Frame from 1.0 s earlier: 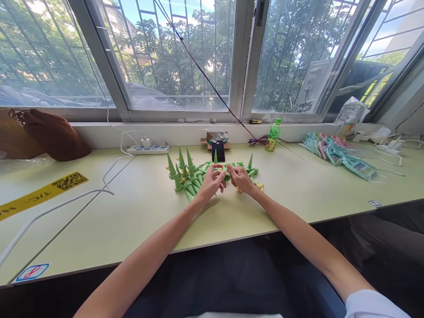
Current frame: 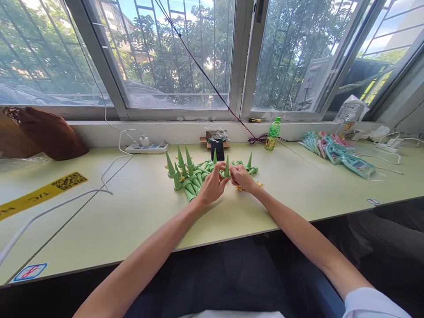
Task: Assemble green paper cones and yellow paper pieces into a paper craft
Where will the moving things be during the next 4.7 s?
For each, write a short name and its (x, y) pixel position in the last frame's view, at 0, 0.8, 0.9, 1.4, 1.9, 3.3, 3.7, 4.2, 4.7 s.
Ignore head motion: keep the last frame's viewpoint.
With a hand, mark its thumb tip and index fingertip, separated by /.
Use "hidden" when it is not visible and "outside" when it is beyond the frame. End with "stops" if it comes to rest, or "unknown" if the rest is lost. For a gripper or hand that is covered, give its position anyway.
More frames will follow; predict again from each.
left hand: (228, 179)/(227, 166) (228, 171)/(229, 172) (228, 170)/(229, 171) (228, 169)/(229, 172) (229, 167)/(230, 174) (227, 171)/(231, 171) (225, 168)/(230, 173) stops
right hand: (225, 164)/(235, 176) (225, 161)/(236, 174) (225, 161)/(235, 175) (226, 162)/(234, 176) (226, 166)/(233, 179) (220, 173)/(231, 180) (218, 172)/(231, 181) (217, 173)/(230, 182) (216, 174)/(229, 183)

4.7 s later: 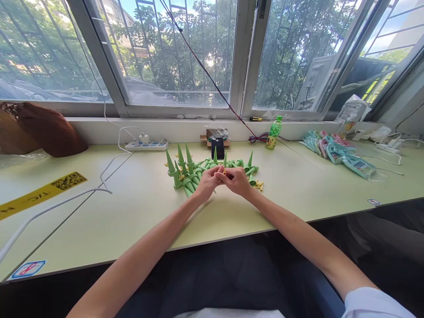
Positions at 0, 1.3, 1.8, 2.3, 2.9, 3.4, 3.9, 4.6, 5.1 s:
green paper cone: (225, 163) (220, 161) (228, 172) (226, 175) (222, 175) stops
left hand: (226, 167)/(230, 173) (227, 166)/(224, 169) (230, 177)/(226, 179) (227, 181)/(224, 183) (224, 180)/(223, 183) (228, 176)/(224, 176) (223, 173)/(223, 175) (225, 181)/(224, 179) (224, 180)/(222, 180)
right hand: (216, 173)/(229, 182) (220, 168)/(232, 178) (241, 152)/(241, 171) (233, 149)/(238, 167) (232, 176)/(233, 177) (232, 177)/(230, 179) (234, 181)/(238, 182) stops

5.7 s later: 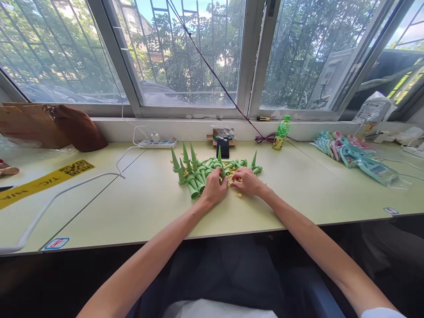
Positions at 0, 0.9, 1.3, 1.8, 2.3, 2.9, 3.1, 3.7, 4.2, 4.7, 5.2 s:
small yellow paper piece: hidden (234, 186) (233, 186) (235, 177) (235, 178) (232, 177) stops
right hand: (231, 184)/(233, 183) (234, 189)/(238, 191) (235, 190)/(234, 190) (236, 177)/(237, 177) (237, 179)/(237, 180) (233, 180)/(234, 181) stops

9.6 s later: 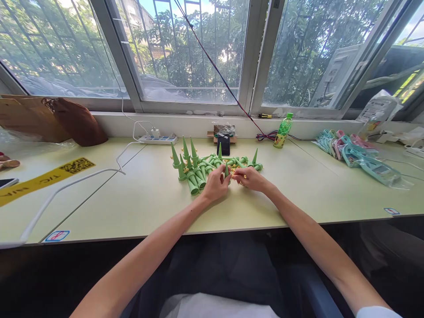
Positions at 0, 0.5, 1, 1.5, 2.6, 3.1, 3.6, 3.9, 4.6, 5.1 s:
right hand: (233, 177)/(237, 182) (233, 178)/(234, 179) (233, 178)/(236, 183) (231, 180)/(236, 182) (231, 180)/(240, 185) (232, 179)/(241, 185) (232, 179)/(241, 185) (231, 179)/(241, 185) (228, 184)/(239, 186) (228, 186)/(238, 185)

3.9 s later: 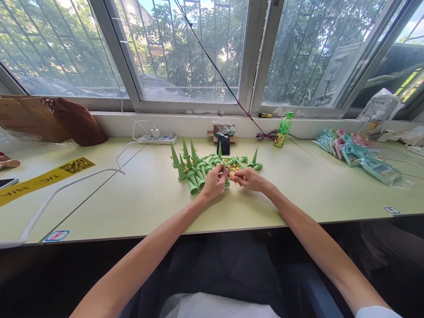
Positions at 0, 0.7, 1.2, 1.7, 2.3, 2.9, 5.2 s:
green paper cone: (225, 172) (226, 175) (227, 176) (225, 174) (227, 175) (230, 170) (180, 156)
right hand: (231, 178)/(241, 185) (227, 184)/(239, 185) (228, 185)/(237, 184) (228, 179)/(232, 179) (228, 170)/(229, 171) (230, 163)/(234, 167) (175, 145)/(180, 151)

